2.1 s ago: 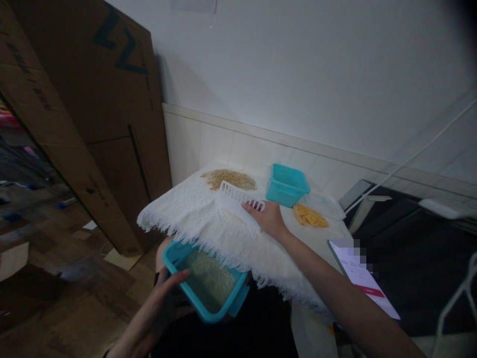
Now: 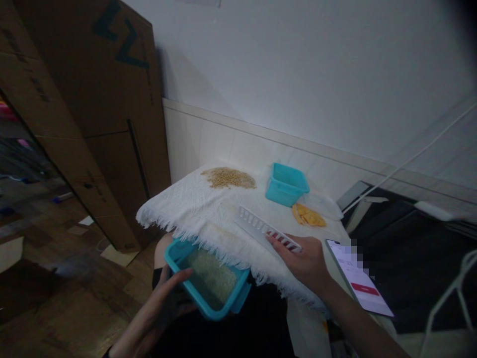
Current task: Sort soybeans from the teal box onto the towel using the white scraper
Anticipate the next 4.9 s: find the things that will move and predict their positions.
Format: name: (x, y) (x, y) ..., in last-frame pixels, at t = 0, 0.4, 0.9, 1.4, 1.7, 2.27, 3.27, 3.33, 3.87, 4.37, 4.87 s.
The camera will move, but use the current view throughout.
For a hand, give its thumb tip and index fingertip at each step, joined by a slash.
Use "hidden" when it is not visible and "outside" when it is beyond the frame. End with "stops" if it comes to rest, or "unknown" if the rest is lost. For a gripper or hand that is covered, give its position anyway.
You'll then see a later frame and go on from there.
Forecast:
white slotted scraper: (265, 232) (263, 256) (256, 240) (245, 251) (229, 225) (238, 246) (262, 212) (258, 209) (238, 197) (231, 213) (235, 213)
left hand: (195, 265)/(183, 254) (197, 265)/(185, 254) (194, 264)/(183, 253) (188, 262)/(181, 251) (187, 262)/(179, 251) (188, 263)/(179, 252) (195, 265)/(180, 253) (195, 266)/(180, 251) (192, 254)/(179, 232) (191, 261)/(178, 243) (192, 264)/(179, 250)
right hand: (269, 237)/(266, 243) (271, 263)/(262, 262) (264, 243)/(257, 243) (252, 255)/(243, 255) (237, 231)/(230, 229) (254, 245)/(247, 246) (265, 213)/(273, 225) (262, 210)/(269, 222) (241, 199)/(252, 212) (237, 216)/(247, 233) (240, 215)/(243, 227)

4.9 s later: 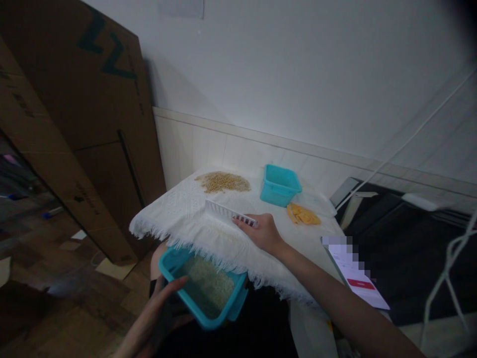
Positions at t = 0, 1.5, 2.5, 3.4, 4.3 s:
white slotted scraper: (229, 218) (250, 246) (221, 238) (202, 253) (256, 227)
teal box with rice: (203, 284) (206, 284) (195, 277) (189, 274) (206, 286)
left hand: (188, 274)/(175, 260) (191, 275)/(181, 263) (181, 273)/(171, 260) (175, 268)/(164, 262) (192, 277)/(179, 263)
right hand: (234, 220)/(238, 231) (258, 249)/(251, 249) (229, 243)/(222, 242) (214, 259)/(203, 255) (262, 231)/(258, 231)

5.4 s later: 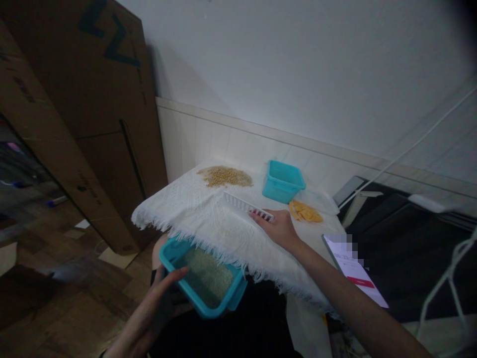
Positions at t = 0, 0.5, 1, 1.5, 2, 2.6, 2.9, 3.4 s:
white slotted scraper: (247, 211) (234, 234) (244, 227) (235, 198) (236, 210) (239, 207) (235, 229) (238, 223)
right hand: (251, 214)/(253, 222) (241, 235)/(234, 234) (251, 232)/(245, 231) (241, 199)/(243, 205) (241, 214)/(238, 213) (243, 209)/(241, 208) (238, 230)/(231, 228) (243, 227)/(237, 226)

